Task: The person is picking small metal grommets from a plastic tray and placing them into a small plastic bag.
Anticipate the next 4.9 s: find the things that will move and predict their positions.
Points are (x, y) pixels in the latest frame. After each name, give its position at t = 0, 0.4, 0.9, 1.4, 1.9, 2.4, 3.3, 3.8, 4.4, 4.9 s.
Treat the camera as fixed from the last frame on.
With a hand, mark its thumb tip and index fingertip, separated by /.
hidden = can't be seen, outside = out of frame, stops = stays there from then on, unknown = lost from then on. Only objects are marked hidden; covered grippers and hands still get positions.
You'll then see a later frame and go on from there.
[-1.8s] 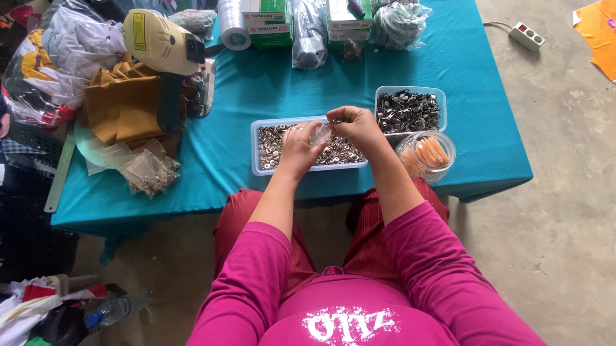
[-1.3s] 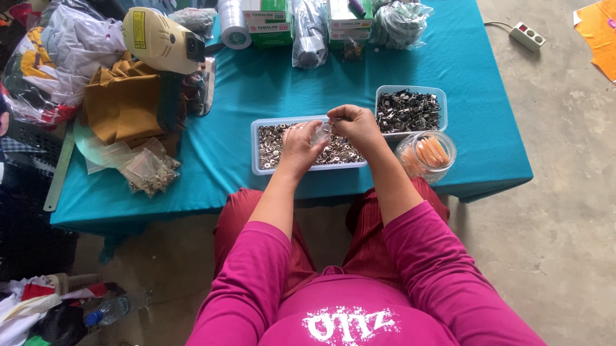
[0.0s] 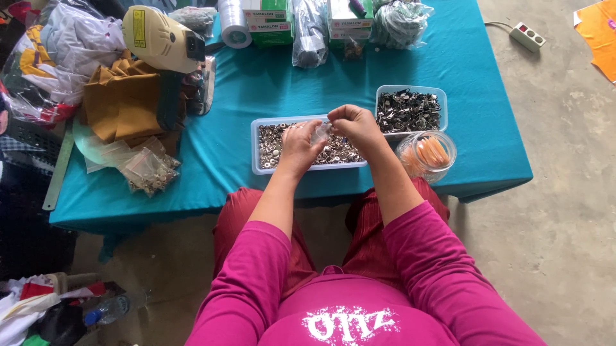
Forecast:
small clear zip bag: (320, 133) (319, 133) (318, 132) (318, 131) (318, 131) (319, 131) (318, 129) (303, 120) (304, 122) (317, 131)
left hand: (327, 140)/(322, 122) (327, 140)/(322, 122) (327, 139)/(320, 122) (326, 139)/(320, 121) (326, 140)/(321, 121) (326, 140)/(321, 121) (325, 139)/(320, 120) (315, 126)/(302, 108) (316, 128)/(304, 110) (326, 140)/(320, 120)
right hand: (334, 125)/(329, 114) (330, 128)/(327, 113) (331, 130)/(324, 116) (331, 127)/(323, 115) (331, 128)/(322, 117) (332, 127)/(322, 116) (335, 121)/(324, 115) (324, 158)/(322, 138) (344, 129)/(340, 118) (344, 123)/(340, 109)

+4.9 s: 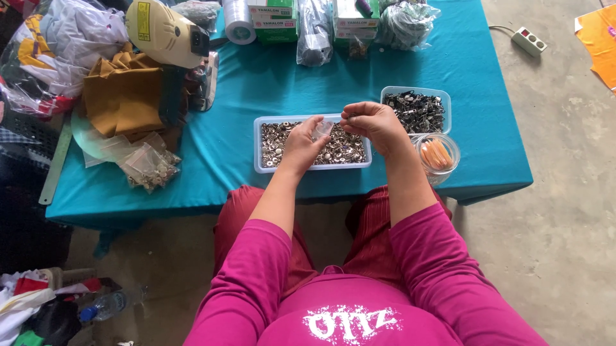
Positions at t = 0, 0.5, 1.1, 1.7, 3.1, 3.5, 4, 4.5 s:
handful of metal grommets: hidden hidden hidden hidden (344, 129) (344, 116) (338, 119) (338, 119)
right hand: (349, 122)/(345, 108) (341, 126)/(333, 115) (342, 123)/(330, 114) (345, 123)/(325, 107) (347, 129)/(339, 116) (347, 122)/(344, 104) (340, 124)/(335, 111) (340, 127)/(332, 112)

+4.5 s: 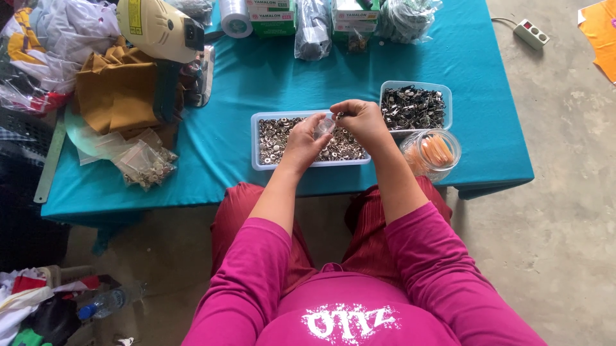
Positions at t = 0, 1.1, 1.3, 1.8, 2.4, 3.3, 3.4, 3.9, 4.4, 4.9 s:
small clear zip bag: (324, 126) (325, 125) (324, 125) (323, 126) (328, 121) (327, 117) (331, 114) (326, 116) (323, 122) (203, 130)
left hand: (332, 137)/(327, 116) (332, 137)/(327, 116) (332, 137)/(327, 116) (332, 134)/(329, 114) (334, 133)/(330, 107) (341, 141)/(340, 132) (342, 141)/(342, 128) (327, 124)/(330, 120) (319, 122)/(324, 118) (206, 131)/(208, 123)
right hand: (339, 124)/(330, 108) (340, 117)/(328, 108) (339, 117)/(326, 109) (337, 121)/(320, 116) (335, 124)/(334, 121) (338, 108)/(341, 115) (343, 104)/(344, 109) (336, 111)/(335, 112) (340, 116)/(336, 108) (358, 138)/(352, 131)

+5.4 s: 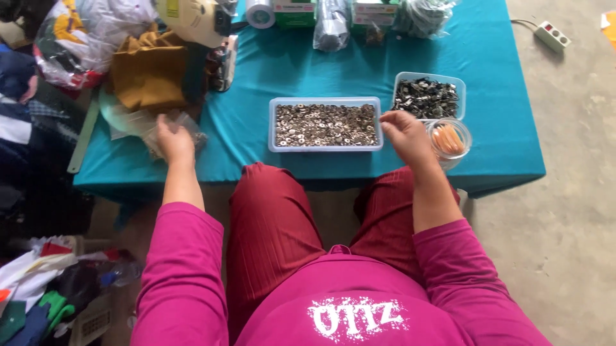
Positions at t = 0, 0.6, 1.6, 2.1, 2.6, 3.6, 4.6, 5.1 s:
small clear zip bag: hidden hidden (464, 129) (362, 122) (346, 127) (340, 136) (316, 107) (311, 107)
left hand: (182, 129)/(163, 115) (276, 103)/(247, 79) (306, 129)/(300, 106) (363, 155)/(345, 108) (355, 136)/(346, 109) (352, 139)/(347, 111) (329, 114)/(319, 96) (324, 111)/(312, 94)
right hand: (384, 126)/(379, 120) (440, 135)/(446, 129) (487, 123)/(480, 124) (370, 124)/(366, 123) (357, 119)/(352, 117) (345, 125)/(341, 137) (336, 136)/(324, 126) (344, 132)/(343, 132)

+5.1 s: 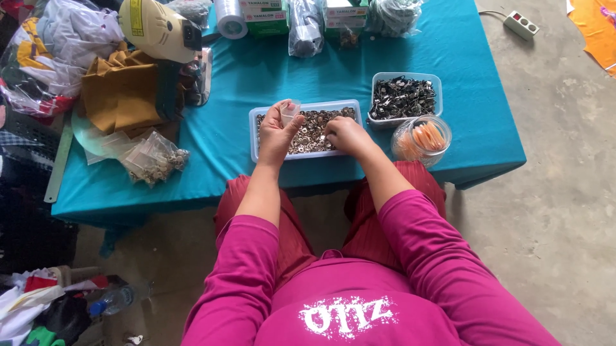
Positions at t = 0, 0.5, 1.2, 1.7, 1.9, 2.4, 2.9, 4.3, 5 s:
small clear zip bag: (290, 113) (302, 121) (304, 122) (310, 126) stops
handful of metal grommets: hidden (330, 131) (338, 126) (334, 121) (334, 119) (324, 115) stops
left hand: (303, 117)/(290, 101) (316, 128)/(302, 109) (318, 131)/(304, 111) (321, 134)/(310, 115) stops
right hand: (327, 136)/(326, 135) (330, 134)/(325, 130) (336, 124)/(335, 111) (335, 122)/(334, 110) (335, 120)/(334, 109) (327, 114)/(325, 102) (325, 118)/(320, 106) (325, 118)/(319, 100) (327, 123)/(319, 104)

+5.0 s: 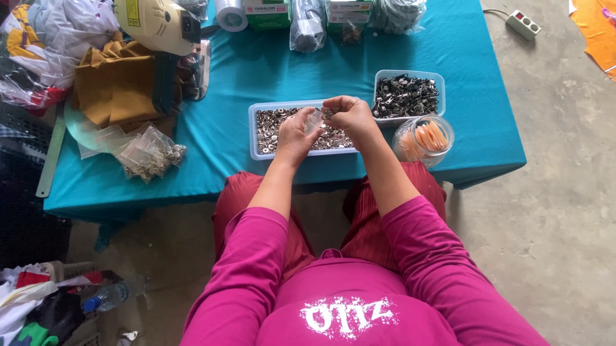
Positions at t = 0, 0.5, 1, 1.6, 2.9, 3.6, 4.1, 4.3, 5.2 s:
handful of metal grommets: hidden hidden hidden hidden (327, 133) (342, 122) (334, 111) stops
right hand: (330, 122)/(323, 102) (325, 123)/(320, 103) (330, 120)/(323, 105) (330, 118)/(319, 103) (330, 144)/(323, 128) (338, 116)/(337, 108) (337, 116)/(335, 101) (333, 113)/(329, 99) (333, 117)/(321, 106)

